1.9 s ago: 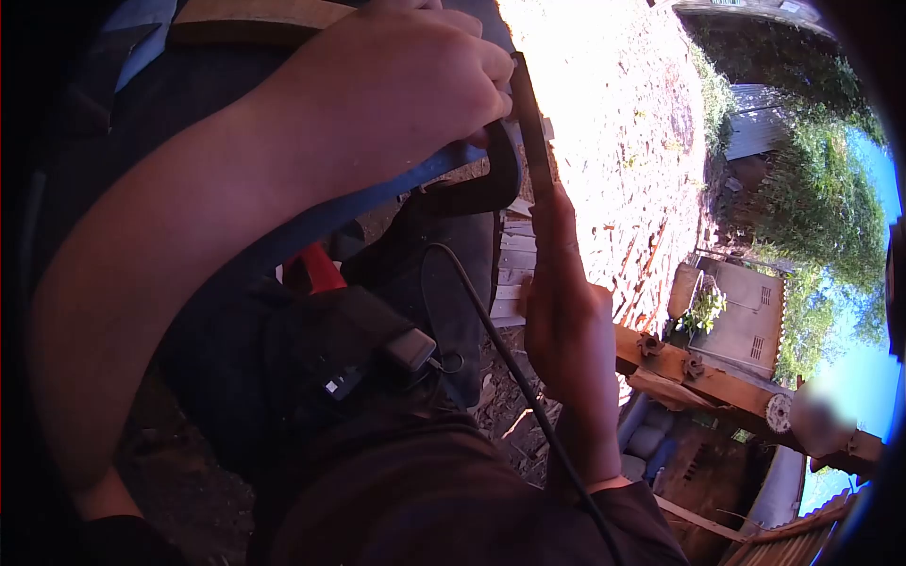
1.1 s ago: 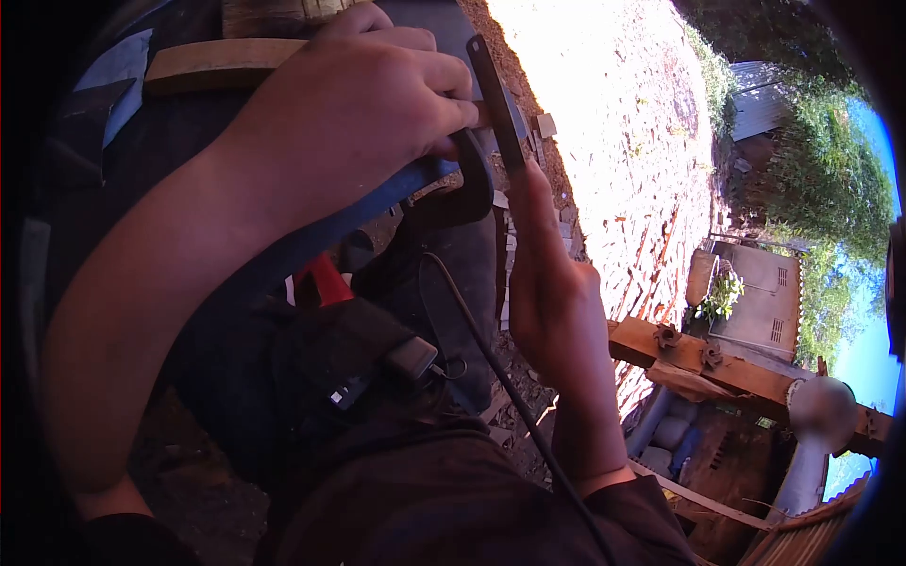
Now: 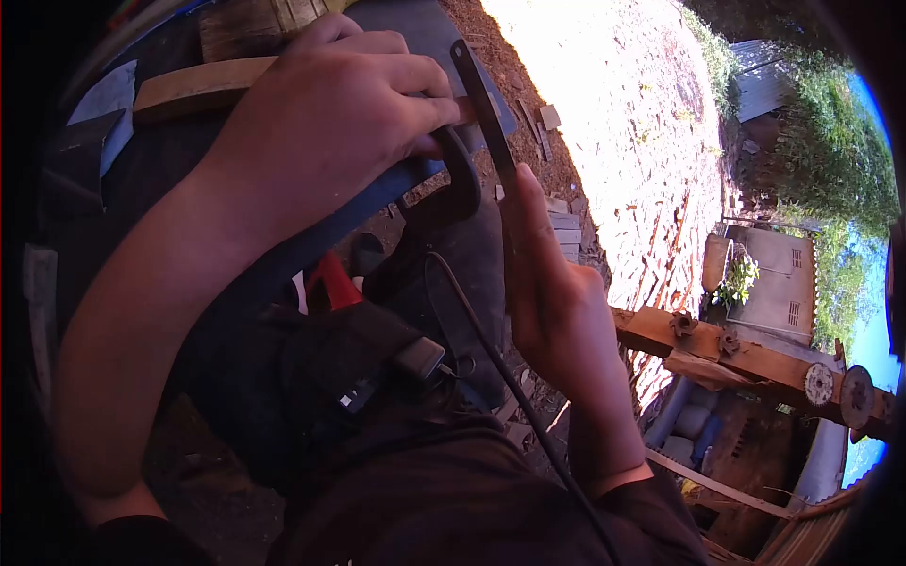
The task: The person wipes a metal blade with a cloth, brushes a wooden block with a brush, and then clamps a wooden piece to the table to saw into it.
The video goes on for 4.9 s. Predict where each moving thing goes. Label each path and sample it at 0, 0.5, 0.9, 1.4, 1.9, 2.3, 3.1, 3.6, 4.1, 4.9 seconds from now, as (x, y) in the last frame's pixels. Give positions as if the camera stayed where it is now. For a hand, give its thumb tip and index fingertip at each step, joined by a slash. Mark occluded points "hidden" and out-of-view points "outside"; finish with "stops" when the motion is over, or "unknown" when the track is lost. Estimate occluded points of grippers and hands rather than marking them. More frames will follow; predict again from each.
dark hacksaw blade: (488, 117) (464, 61) (463, 64) (476, 97) (493, 145) (489, 123) (466, 64) (461, 64) (500, 132) (473, 77)
left hand: (412, 142)/(458, 111) (411, 139)/(449, 109) (411, 141)/(452, 108) (404, 138)/(447, 104) (409, 138)/(453, 109) (409, 138)/(453, 109) (416, 139)/(446, 109) (408, 136)/(425, 115) (404, 141)/(421, 114) (413, 142)/(430, 117)
right hand: (520, 255)/(522, 163) (512, 209)/(503, 120) (519, 215)/(504, 125) (515, 258)/(514, 158) (513, 298)/(531, 197) (500, 272)/(524, 167) (512, 211)/(503, 122) (505, 190)/(499, 114) (515, 252)/(530, 258) (496, 182)/(512, 194)

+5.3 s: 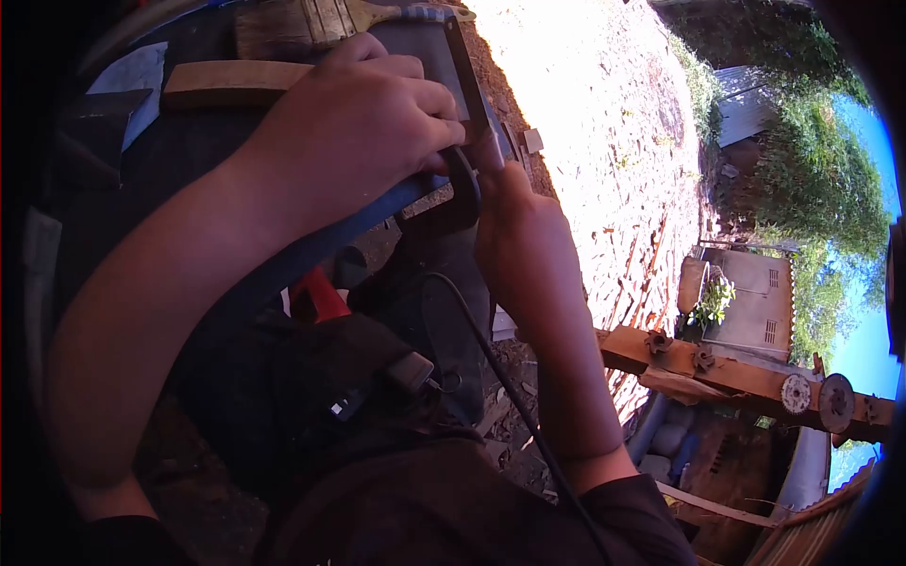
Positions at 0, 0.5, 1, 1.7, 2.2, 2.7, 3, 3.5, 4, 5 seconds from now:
dark hacksaw blade: (470, 88) (493, 147) (491, 130) (483, 138) (467, 78) (483, 146) (479, 123) (492, 168) (473, 106) (492, 175)
left hand: (428, 158)/(454, 133) (409, 139)/(405, 145) (415, 154)/(425, 132) (415, 160)/(451, 137) (424, 158)/(454, 133) (419, 153)/(450, 128) (422, 158)/(452, 131) (421, 161)/(441, 139) (424, 151)/(447, 139) (422, 158)/(448, 135)
right hand: (489, 188)/(500, 197) (497, 225)/(500, 230) (494, 214)/(502, 230) (494, 233)/(504, 239) (485, 181)/(493, 188) (495, 244)/(503, 250) (500, 221)/(505, 222) (513, 251)/(517, 255) (496, 203)/(505, 209) (513, 272)/(522, 276)

